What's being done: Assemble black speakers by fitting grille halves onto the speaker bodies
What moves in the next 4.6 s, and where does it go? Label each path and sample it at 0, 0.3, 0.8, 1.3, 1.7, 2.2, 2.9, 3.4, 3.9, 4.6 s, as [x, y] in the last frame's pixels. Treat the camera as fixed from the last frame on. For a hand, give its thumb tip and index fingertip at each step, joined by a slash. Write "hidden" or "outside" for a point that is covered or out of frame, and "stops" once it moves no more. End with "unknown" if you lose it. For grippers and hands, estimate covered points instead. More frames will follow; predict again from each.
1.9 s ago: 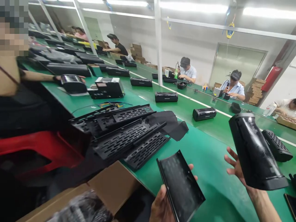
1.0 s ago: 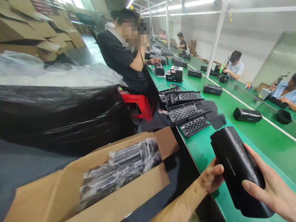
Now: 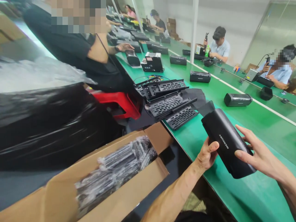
black speaker body: [228, 142] [227, 133] [234, 141] [223, 143] [228, 145] [230, 144] [231, 147] [236, 150] stops
black perforated grille half: hidden hidden hidden [222, 154] [226, 156] [230, 151] [231, 151] [236, 152] [232, 164] [239, 145]
left hand: [218, 144]/[222, 131] [215, 136]/[212, 121] [214, 143]/[214, 118] [218, 156]/[213, 122] [214, 137]/[211, 128] [220, 133]/[216, 130] [226, 133]/[220, 134] [231, 134]/[222, 135] [229, 161]/[228, 132] [234, 135]/[227, 127]
right hand: [235, 156]/[237, 128] [237, 156]/[250, 137] [263, 163]/[268, 131] [241, 159]/[233, 134] [251, 149]/[246, 137] [249, 143]/[245, 139] [251, 146]/[247, 144] [254, 148]/[249, 146] [242, 169]/[241, 142] [247, 163]/[241, 139]

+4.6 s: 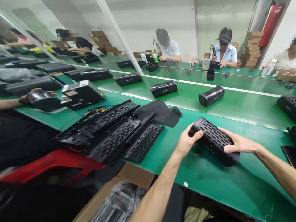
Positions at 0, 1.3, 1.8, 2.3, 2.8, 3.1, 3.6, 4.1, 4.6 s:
black speaker body: [214, 143] hidden hidden hidden hidden [271, 103] stops
black perforated grille half: [215, 136] hidden hidden hidden hidden [272, 99] stops
black perforated grille half: [113, 139] [113, 139] [113, 139] [125, 138] [187, 140] [213, 159] [214, 161] [216, 176] [201, 174]
thin black mesh sheet: [172, 116] [172, 116] [186, 112] [199, 115] [219, 120] [204, 132] [214, 156] [219, 179] [204, 173]
left hand: [203, 131]/[199, 125] [182, 174]/[186, 166] [115, 162]/[112, 161] [109, 150]/[111, 153] [172, 161]/[175, 163] [206, 178]/[208, 178] [199, 153]/[197, 153] [203, 166]/[197, 163] [194, 173]/[188, 163]
right hand: [223, 150]/[215, 129] [193, 122]/[196, 123] [195, 112]/[196, 115] unknown

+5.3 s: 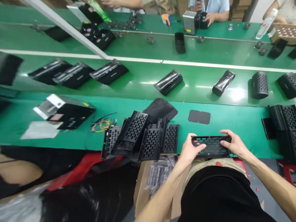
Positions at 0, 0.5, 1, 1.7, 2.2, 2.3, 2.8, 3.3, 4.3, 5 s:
black speaker body: [223, 83] [223, 83] [223, 83] [223, 83] [223, 83] [223, 83] [223, 83] [223, 83] [223, 83] [225, 76]
black perforated grille half: [211, 147] [218, 149] [240, 133] [226, 138] [220, 140] [221, 140] [230, 133] [238, 125] [197, 100] [186, 105]
thin black mesh sheet: [214, 147] [218, 147] [234, 136] [224, 140] [220, 141] [220, 141] [228, 135] [233, 129] [198, 104] [187, 110]
left hand: [205, 146]/[196, 138] [204, 145]/[204, 138] [221, 133]/[213, 128] [211, 131]/[210, 129] [208, 130]/[210, 130] [209, 130]/[210, 130] [214, 127]/[213, 128] [219, 124]/[214, 127] [189, 110]/[199, 104] [173, 113]/[194, 105]
right hand: [222, 142]/[220, 133] [228, 144]/[225, 143] [240, 135]/[236, 135] [235, 136]/[236, 141] [234, 139]/[234, 144] [234, 139]/[236, 144] [238, 132]/[241, 138] [239, 127]/[240, 132] [241, 83]/[239, 89] [224, 82]/[228, 80]

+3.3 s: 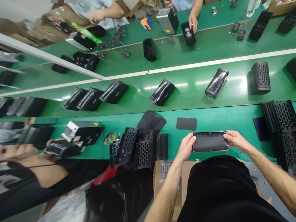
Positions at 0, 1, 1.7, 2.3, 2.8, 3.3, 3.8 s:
black speaker body: [216, 83] [216, 83] [213, 78] [196, 120] [196, 123] [199, 114] [201, 128]
black perforated grille half: [210, 142] [176, 123] [170, 127] [182, 126] [184, 127] [191, 133] [198, 140]
thin black mesh sheet: [210, 142] [176, 123] [170, 127] hidden hidden hidden hidden
left hand: [198, 136]/[197, 136] [164, 127]/[180, 114] [155, 128]/[177, 116] [174, 124]/[195, 116] [179, 126]/[200, 117] [187, 117]/[194, 112] [182, 130]/[185, 107]
right hand: [221, 136]/[225, 140] [224, 84]/[225, 89] [210, 82]/[215, 78] [195, 134]/[205, 107] [198, 136]/[206, 109] [201, 135]/[221, 114] [213, 144]/[222, 122]

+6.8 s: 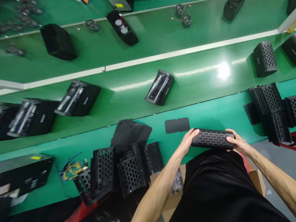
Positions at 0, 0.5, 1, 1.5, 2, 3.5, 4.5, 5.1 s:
black speaker body: [213, 139] [218, 118] [223, 96] [228, 75] stops
black perforated grille half: [213, 137] [218, 116] [224, 94] [229, 72] stops
black perforated grille half: [132, 173] [132, 173] [137, 171] [138, 168] [125, 189] [205, 136] [203, 136] [199, 132]
thin black mesh sheet: [177, 125] [177, 125] [177, 125] [180, 125] [194, 124] [202, 142] [200, 139] [195, 134]

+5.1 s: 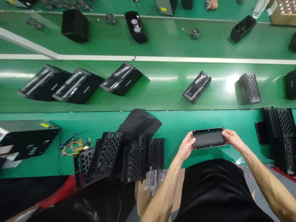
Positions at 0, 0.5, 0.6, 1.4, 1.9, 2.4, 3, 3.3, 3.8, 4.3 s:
black speaker body: [197, 87] [200, 88] [201, 88] [238, 133] [214, 146] [218, 144] [217, 124] [222, 126] [223, 126] [212, 136]
black perforated grille half: [209, 138] [179, 129] [176, 130] [207, 140] hidden hidden hidden hidden hidden [212, 149]
thin black mesh sheet: [209, 139] [179, 129] [176, 130] [207, 140] hidden hidden hidden hidden hidden hidden
left hand: [196, 138]/[197, 132] [164, 134]/[161, 129] [160, 136]/[157, 130] [193, 131]/[197, 125] unknown

